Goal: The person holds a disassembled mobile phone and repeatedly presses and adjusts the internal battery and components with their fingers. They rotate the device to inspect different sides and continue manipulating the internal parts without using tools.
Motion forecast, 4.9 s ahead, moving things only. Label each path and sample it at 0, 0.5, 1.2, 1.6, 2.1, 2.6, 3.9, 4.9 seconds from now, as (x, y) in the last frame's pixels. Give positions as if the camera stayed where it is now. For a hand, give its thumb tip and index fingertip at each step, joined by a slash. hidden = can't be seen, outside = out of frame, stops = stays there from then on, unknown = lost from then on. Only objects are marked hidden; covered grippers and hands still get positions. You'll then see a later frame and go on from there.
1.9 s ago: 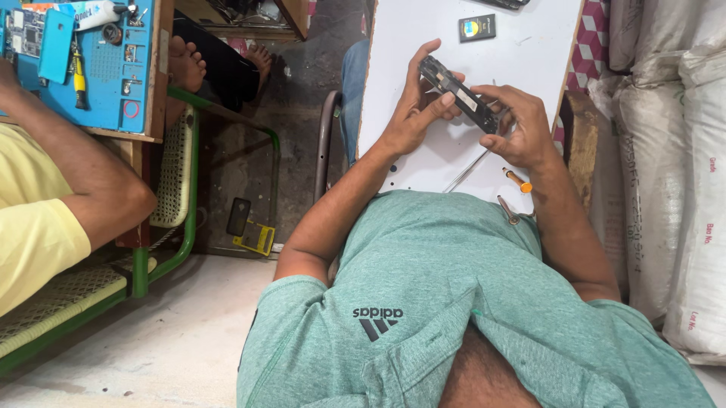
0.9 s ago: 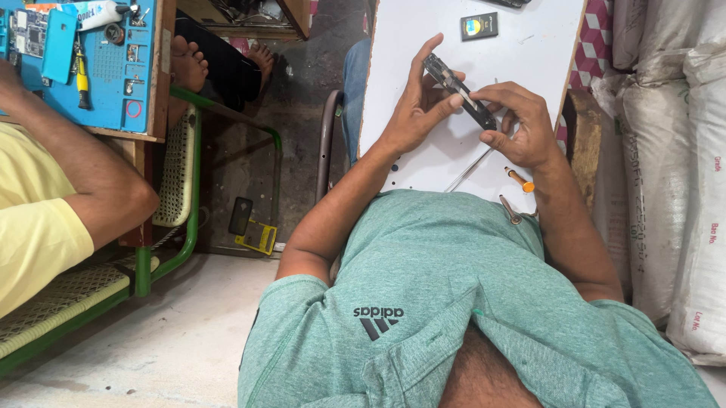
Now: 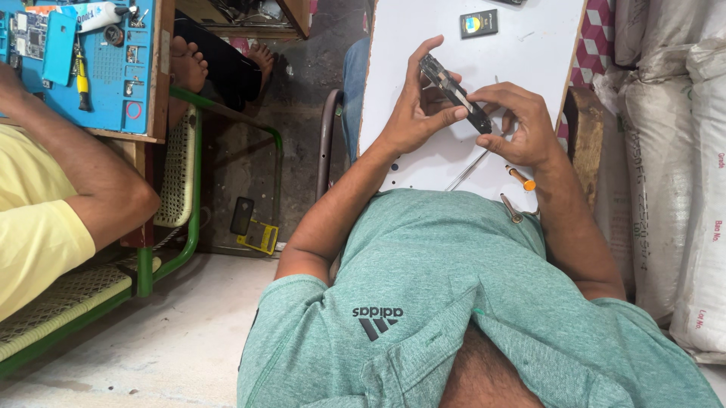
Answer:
left hand: (466, 115)/(433, 40) (464, 109)/(426, 38) (468, 106)/(417, 33) (476, 111)/(427, 32) (474, 107)/(430, 35) stops
right hand: (475, 144)/(474, 98) (481, 136)/(470, 101) (493, 126)/(484, 101) (494, 130)/(483, 107) stops

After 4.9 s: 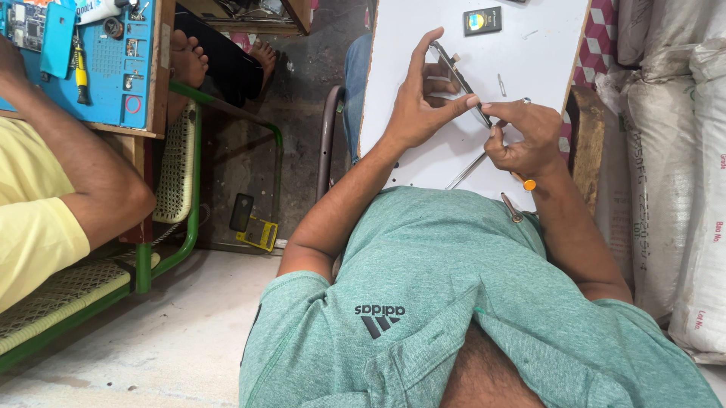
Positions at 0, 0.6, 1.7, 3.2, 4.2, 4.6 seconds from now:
black disassembled smartphone: (462, 84) (461, 84) (462, 84) (480, 84) (485, 90) (477, 96)
left hand: (475, 105)/(436, 32) (475, 104)/(436, 32) (474, 106)/(437, 33) (437, 72)/(443, 63) (441, 72)/(441, 79) (435, 76)/(432, 82)
right hand: (498, 125)/(487, 107) (496, 125)/(486, 111) (499, 127)/(485, 112) (504, 90)/(510, 88) (512, 86)/(515, 85) (507, 93)/(512, 92)

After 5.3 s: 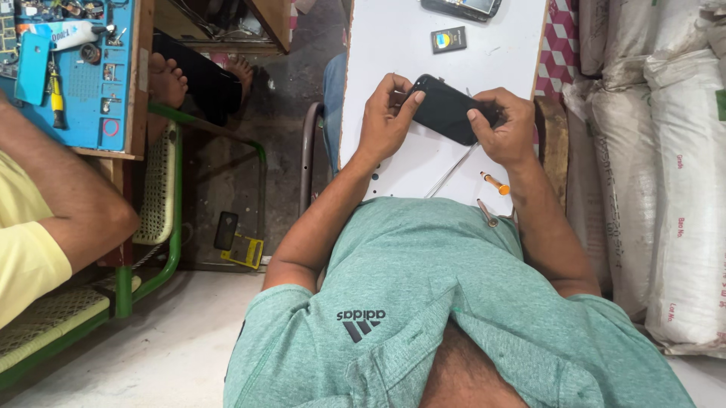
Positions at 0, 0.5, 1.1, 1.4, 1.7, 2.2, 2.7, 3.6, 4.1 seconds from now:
black disassembled smartphone: (450, 110) (447, 107) (449, 110) (448, 112) (444, 110) (441, 97) (449, 93) (437, 107) (434, 107)
left hand: (420, 94)/(412, 96) (416, 89)/(411, 93) (422, 94)/(413, 93) (423, 95)/(413, 95) (414, 91)/(409, 96) (397, 82)/(396, 89) (416, 92)/(410, 70) (432, 124)/(425, 80) (414, 112)/(408, 61)
right hand: (471, 109)/(475, 103) (464, 115)/(471, 96) (464, 115)/(470, 97) (464, 116)/(469, 98) (459, 116)/(468, 97) (462, 112)/(471, 95) (469, 104)/(480, 97) (450, 144)/(460, 109) (446, 144)/(463, 113)

